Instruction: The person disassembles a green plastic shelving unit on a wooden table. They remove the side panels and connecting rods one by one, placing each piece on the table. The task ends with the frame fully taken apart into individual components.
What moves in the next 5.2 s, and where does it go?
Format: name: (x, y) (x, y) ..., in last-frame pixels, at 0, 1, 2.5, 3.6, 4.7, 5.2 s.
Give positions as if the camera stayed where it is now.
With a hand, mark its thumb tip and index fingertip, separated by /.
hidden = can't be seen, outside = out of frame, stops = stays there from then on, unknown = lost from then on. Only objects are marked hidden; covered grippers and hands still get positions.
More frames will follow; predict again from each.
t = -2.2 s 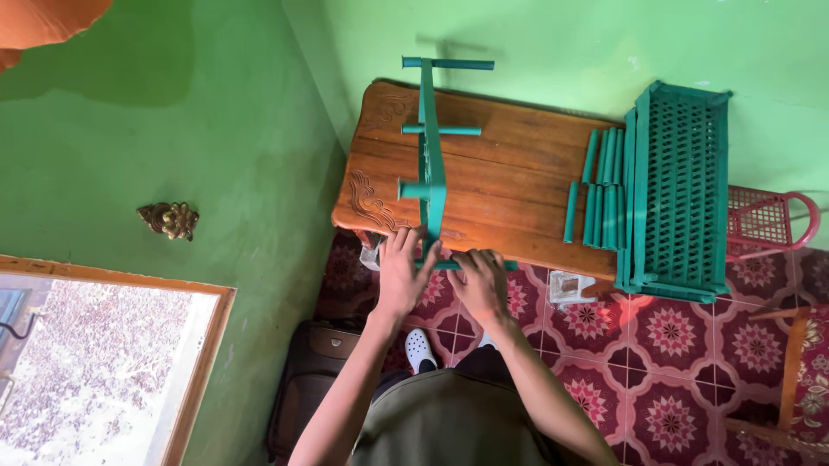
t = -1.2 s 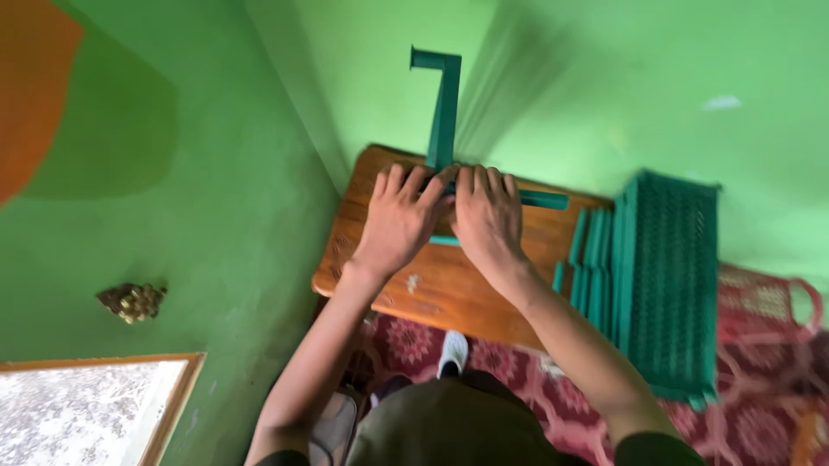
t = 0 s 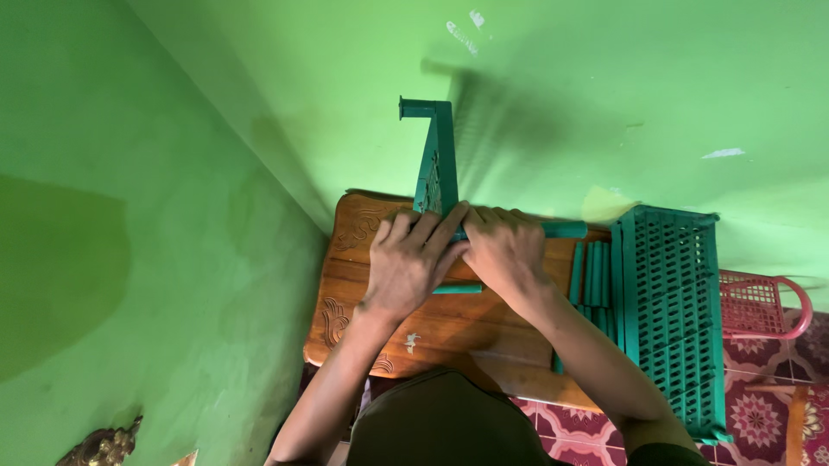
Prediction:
green perforated shelf panel with feet: (438, 175) (440, 178) (455, 216) (494, 263) stops
green plastic connecting rod: (528, 229) (530, 236) (501, 305) (573, 334) (589, 352) (586, 348)
left hand: (465, 243)/(460, 202) (468, 245)/(463, 208) (466, 314)/(466, 288) (574, 358)/(561, 352) (596, 361)/(578, 358) (588, 363)/(581, 360)
right hand: (475, 219)/(472, 216) (475, 218)/(480, 215) (468, 279)/(484, 277) (585, 348)/(587, 331) (590, 369)/(581, 367) (597, 364)/(591, 357)

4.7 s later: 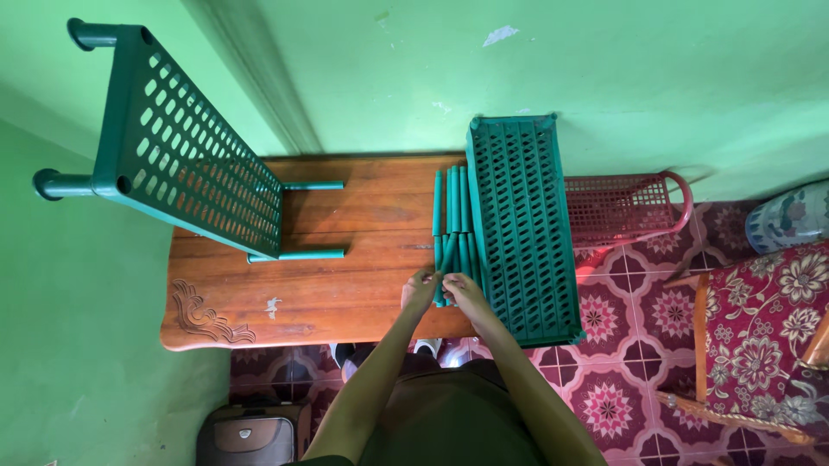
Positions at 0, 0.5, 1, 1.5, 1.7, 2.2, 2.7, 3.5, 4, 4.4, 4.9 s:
green perforated shelf panel with feet: (194, 162) (194, 162) (194, 162) (184, 142) (199, 131) (214, 142) (233, 169) (252, 205) (252, 222) (250, 227) (257, 229)
green plastic connecting rod: (312, 254) (312, 254) (312, 254) (322, 244) (323, 244) (358, 282) (377, 296) (386, 302) (371, 303) (363, 302) (369, 293)
left hand: (444, 268)/(435, 270) (436, 271)/(435, 271) (380, 255)/(374, 264) (264, 229)/(251, 228) (268, 227)/(261, 232) (262, 242)/(253, 242) (284, 264)/(265, 243) (320, 304)/(302, 278) (300, 302)/(288, 278) (291, 296)/(281, 275) (306, 338)/(281, 305)
right hand: (443, 278)/(439, 278) (446, 271)/(444, 266) (416, 245)/(419, 251) (335, 246)/(336, 236) (313, 255)/(318, 231) (288, 292)/(307, 274) (306, 308)/(323, 283) (309, 318)/(319, 306) (292, 319)/(311, 316) (288, 322)/(309, 312) (324, 324)/(319, 311)

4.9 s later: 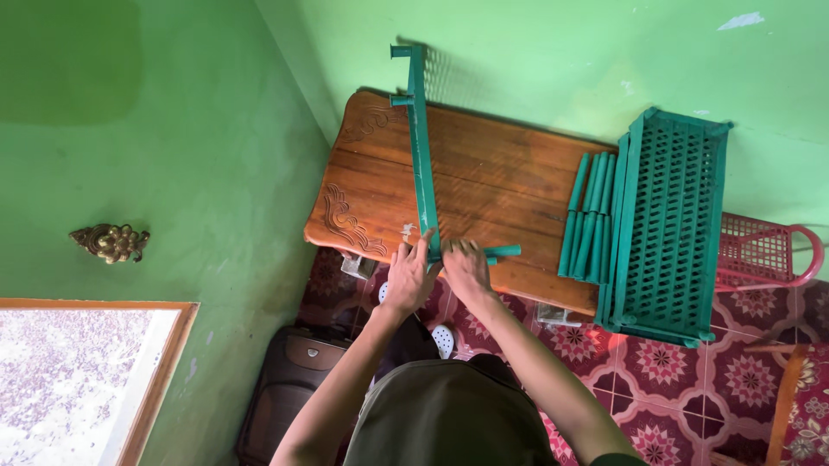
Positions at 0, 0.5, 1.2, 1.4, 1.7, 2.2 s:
green plastic connecting rod: (483, 252) (479, 259) (471, 269) (491, 265) (516, 259) (554, 239)
left hand: (440, 266)/(429, 228) (431, 265)/(424, 237) (459, 271)/(452, 248) (485, 281)/(480, 266) (517, 274)/(512, 264) (560, 246)/(551, 239)
right hand: (447, 262)/(447, 249) (434, 261)/(448, 259) (475, 234)/(467, 226) (503, 232)/(497, 225) (530, 231)/(528, 223) (570, 251)/(571, 242)

